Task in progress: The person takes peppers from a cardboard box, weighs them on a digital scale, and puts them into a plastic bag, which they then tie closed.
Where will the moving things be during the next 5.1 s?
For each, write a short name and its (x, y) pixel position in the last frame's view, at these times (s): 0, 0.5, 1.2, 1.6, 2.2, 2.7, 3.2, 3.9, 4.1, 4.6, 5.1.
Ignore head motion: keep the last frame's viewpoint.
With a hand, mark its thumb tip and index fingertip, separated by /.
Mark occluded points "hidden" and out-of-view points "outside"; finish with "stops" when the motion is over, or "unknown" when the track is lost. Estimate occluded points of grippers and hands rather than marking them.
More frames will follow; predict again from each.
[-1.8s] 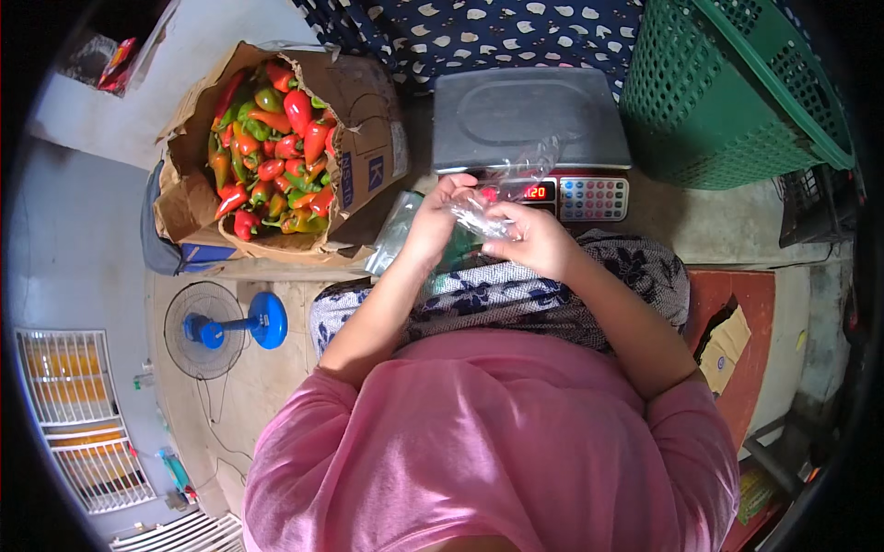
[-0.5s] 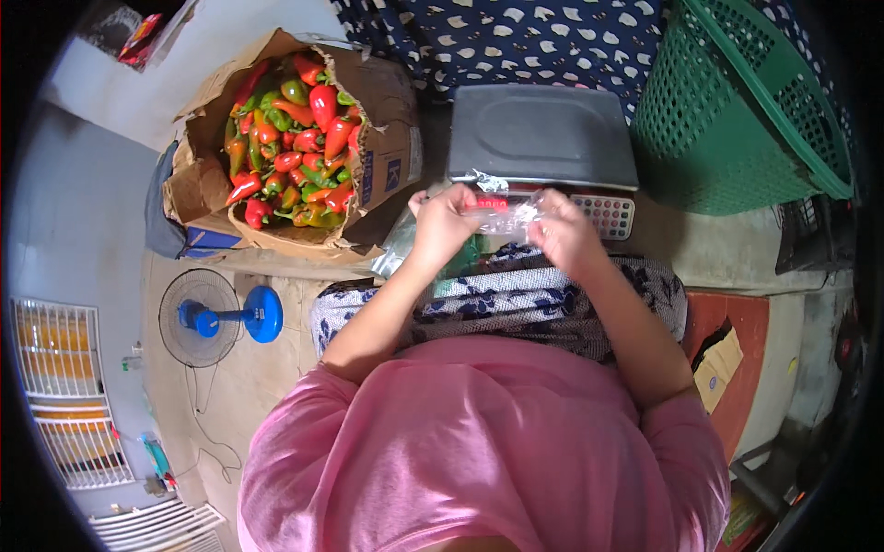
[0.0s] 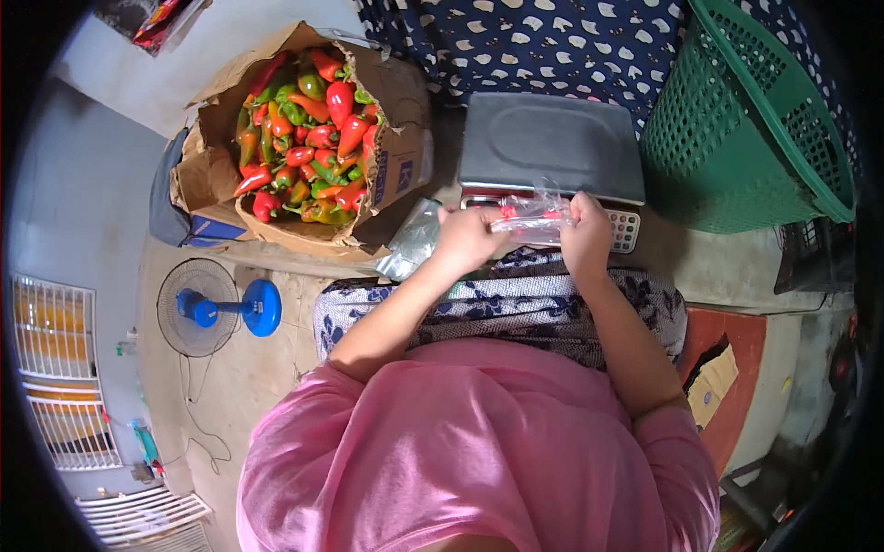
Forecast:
clear plastic bag: (532, 217) (482, 233) (498, 273) (494, 275) (495, 273) (492, 254) (478, 257) (485, 259) (486, 259) (491, 265) (487, 259)
orange-red pepper with green tip: hidden hidden hidden hidden hidden (335, 137) (394, 131) (528, 141) (520, 138) (532, 145) (523, 145)
left hand: (513, 234)/(499, 237) (443, 224)/(440, 201) (317, 150)/(310, 125) (315, 153)/(304, 138) (325, 155)/(315, 135) (335, 161)/(319, 140) (400, 161)/(384, 140) (519, 162)/(519, 135) (503, 154)/(504, 129) (517, 189)/(530, 164) (301, 168)/(303, 149)
right hand: (571, 222)/(571, 214) (532, 250)/(513, 242) (516, 302)/(510, 295) (515, 303)/(510, 296) (515, 302)/(510, 295) (510, 284)/(497, 267) (506, 289)/(498, 276) (502, 298)/(495, 287) (503, 297)/(496, 286) (508, 299)/(504, 292) (510, 298)/(505, 291)

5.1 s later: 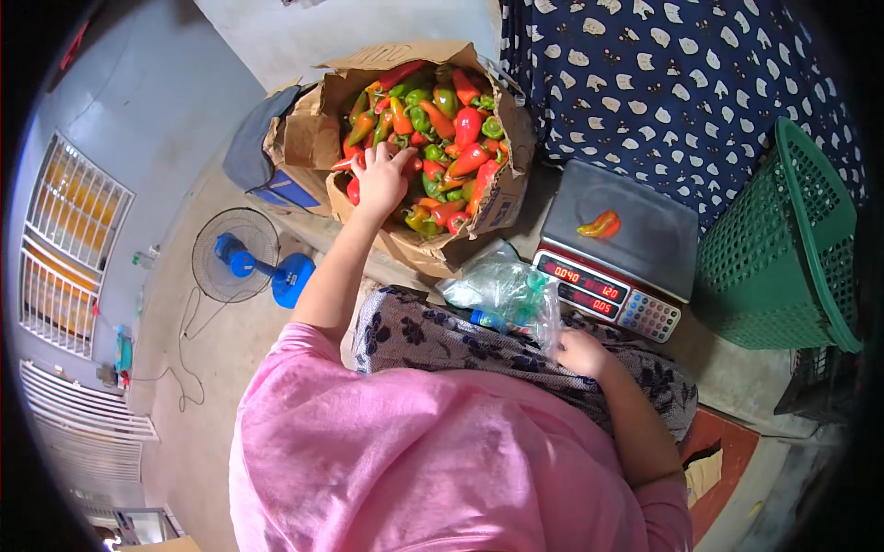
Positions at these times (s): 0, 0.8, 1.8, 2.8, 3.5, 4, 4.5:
clear plastic bag: (539, 312) (536, 317) (536, 320) (535, 316) (540, 325) (549, 312) (623, 315)
orange-red pepper with green tip: (601, 225) (601, 225) (601, 225) (601, 225) (606, 211) (594, 264) (590, 348)
red-orange pepper with long stem: (406, 163) (612, 228) (622, 233) (622, 233) (625, 232) (588, 222) (603, 320)
left hand: (400, 171)/(409, 154) (609, 227)/(601, 217) outside/(663, 547) (454, 171)/(451, 167) (618, 254)/(613, 215) (569, 221)/(605, 234) (594, 360)/(615, 295)
right hand: (548, 353)/(545, 345) (542, 353)/(540, 345) (541, 358)/(538, 350) (545, 353)/(543, 349) (540, 356)/(541, 351) (550, 327)/(547, 320) (612, 318)/(578, 320)

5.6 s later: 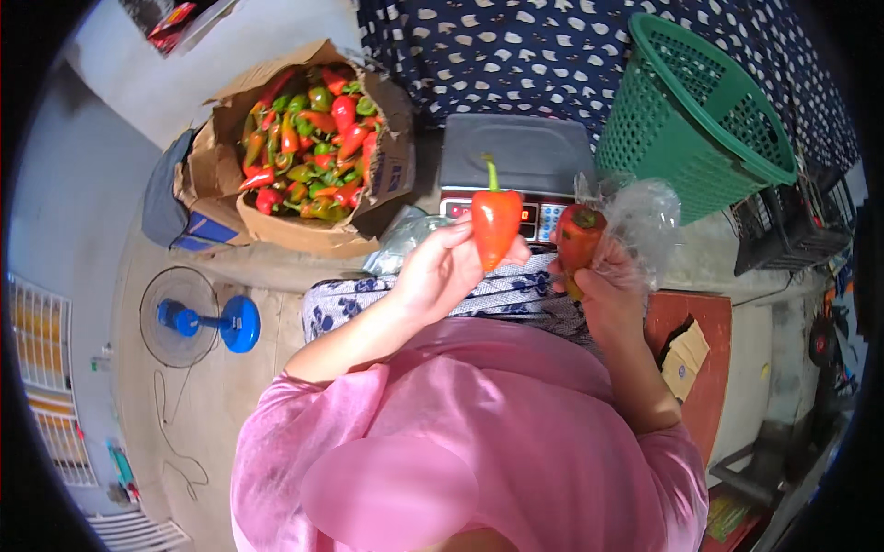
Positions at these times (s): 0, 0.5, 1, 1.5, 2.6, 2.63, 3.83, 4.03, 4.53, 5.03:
clear plastic bag: (635, 224) (583, 201) (582, 206) (584, 203) (602, 206) (614, 217) (713, 306) (713, 303) (718, 285) (698, 224)
orange-red pepper with green tip: (579, 244) (539, 234) (539, 237) (514, 242) (570, 225) (584, 225) (688, 275) (688, 274) (688, 270) (638, 214)
red-orange pepper with long stem: (496, 224) (477, 226) (465, 227) (450, 211) (593, 259) (607, 260) (707, 270) (705, 269) (699, 257) (645, 233)
left hand: (460, 218)/(514, 225) (440, 218)/(495, 222) (440, 226)/(492, 213) (433, 220)/(449, 183) (544, 275)/(544, 229) (535, 270)/(536, 227) (460, 291)/(466, 264) (464, 289)/(470, 264) (481, 288)/(486, 261) (473, 289)/(476, 266)
right hand: (571, 276)/(569, 229) (558, 253)/(538, 222) (566, 248)/(538, 223) (525, 270)/(537, 250) (590, 240)/(563, 218) (605, 243)/(580, 220) (697, 261)/(696, 270) (695, 263)/(700, 277) (692, 254)/(693, 254) (609, 246)/(654, 210)

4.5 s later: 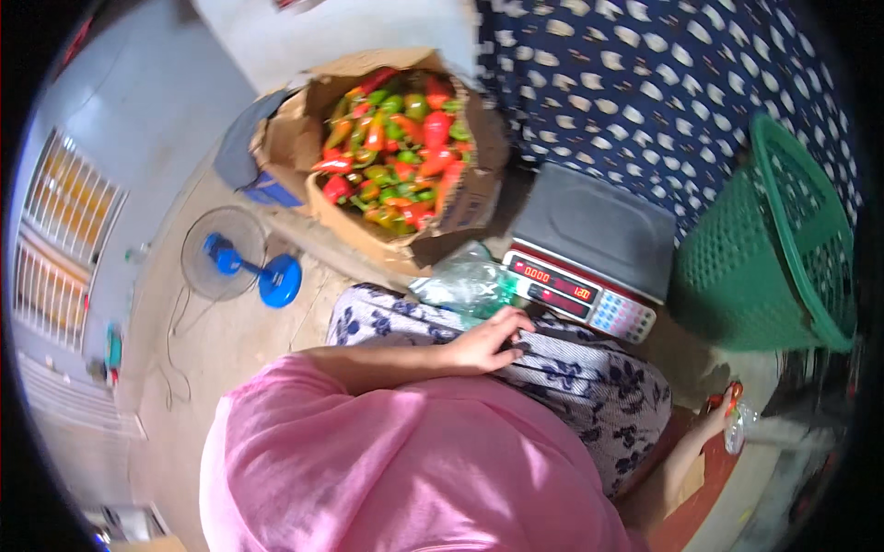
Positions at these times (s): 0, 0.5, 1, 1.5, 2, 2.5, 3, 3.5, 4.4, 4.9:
clear plastic bag: (739, 426) (745, 369) (759, 404) (730, 442) (704, 525) (703, 538) (701, 510) (706, 487) (691, 472) (701, 450)
orange-red pepper with green tip: (718, 402) (690, 339) (722, 365) (712, 412) (686, 509) (679, 497) stops
red-orange pepper with long stem: (733, 397) (682, 373) (721, 396) (712, 429) (687, 517) (671, 508) stops
torn cardboard piece: (691, 477) (691, 477) (691, 477) (691, 477) (691, 477) (691, 477) (691, 477) (691, 477) (670, 467) (683, 435)
left hand: (514, 354)/(529, 330) (507, 351)/(518, 330) (501, 349)/(513, 332) (496, 344)/(510, 326) stops
right hand: (729, 386)/(730, 386) (653, 360)/(710, 340) (691, 371)/(737, 373) (697, 417)/(720, 426) (671, 511)/(693, 516) (698, 520)/(692, 517) (671, 505)/(682, 513) (672, 489)/(685, 496) (663, 471)/(689, 485) (669, 449)/(689, 465)

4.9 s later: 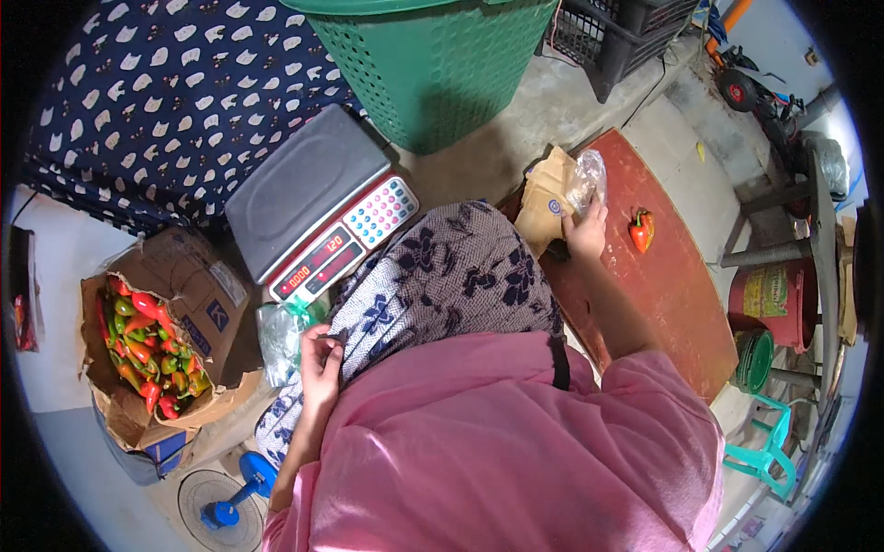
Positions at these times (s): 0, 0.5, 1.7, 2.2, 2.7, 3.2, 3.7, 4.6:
clear plastic bag: (587, 181) (655, 193) (311, 312) (316, 326) (331, 322) stops
slim orange-red pepper: hidden hidden (173, 309) (256, 212) (284, 196) (283, 208) stops
plump bright red pepper: (145, 304) (145, 304) (145, 304) (145, 304) (145, 304) (146, 297) (146, 351) (263, 218)
left hand: (337, 351)/(326, 329) (340, 352)/(328, 331) (177, 327)/(155, 313) (226, 226)/(229, 209) (280, 209)/(250, 187) (158, 294)/(131, 297) (137, 355)/(145, 343) (272, 227)/(254, 210)
right hand: (563, 213)/(596, 199) (630, 214)/(664, 195) (350, 312)/(325, 321) (360, 320)/(335, 331) (369, 317)/(348, 325) (369, 320)/(348, 330) stops

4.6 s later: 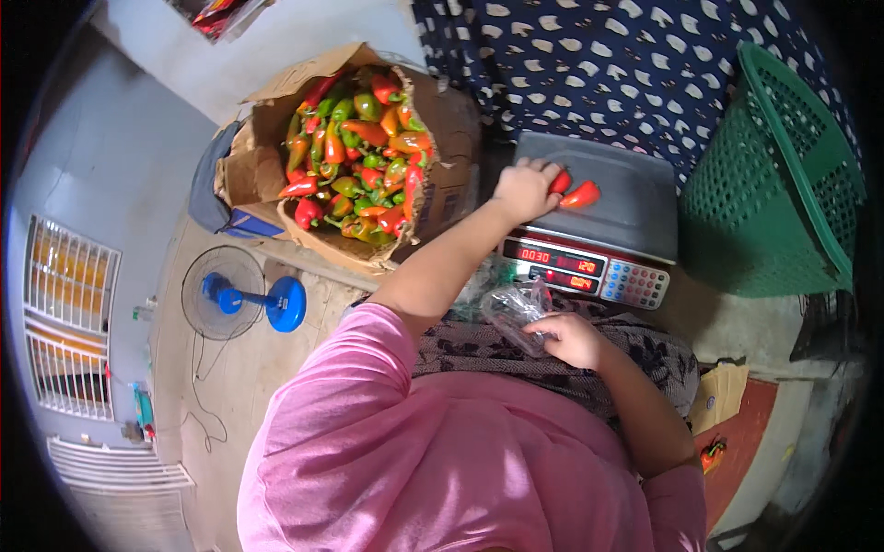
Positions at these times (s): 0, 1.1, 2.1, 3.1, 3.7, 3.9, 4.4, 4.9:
clear plastic bag: (518, 312) (524, 310) (518, 311) (523, 309) (531, 306) (529, 306) (528, 308) (543, 334)
orange pepper: hidden (346, 147) (567, 157) (610, 218) stops
long red pepper with orange tip: (413, 186) (413, 186) (413, 186) (413, 186) (425, 181) (403, 178) (470, 256) (482, 280)
left hand: (558, 197)/(558, 168) (332, 151)/(346, 153) (565, 170)/(547, 160) (534, 233)/(538, 207) (428, 198)/(410, 181) (416, 195)/(393, 173) (429, 232)/(482, 232) (464, 269)/(524, 281)

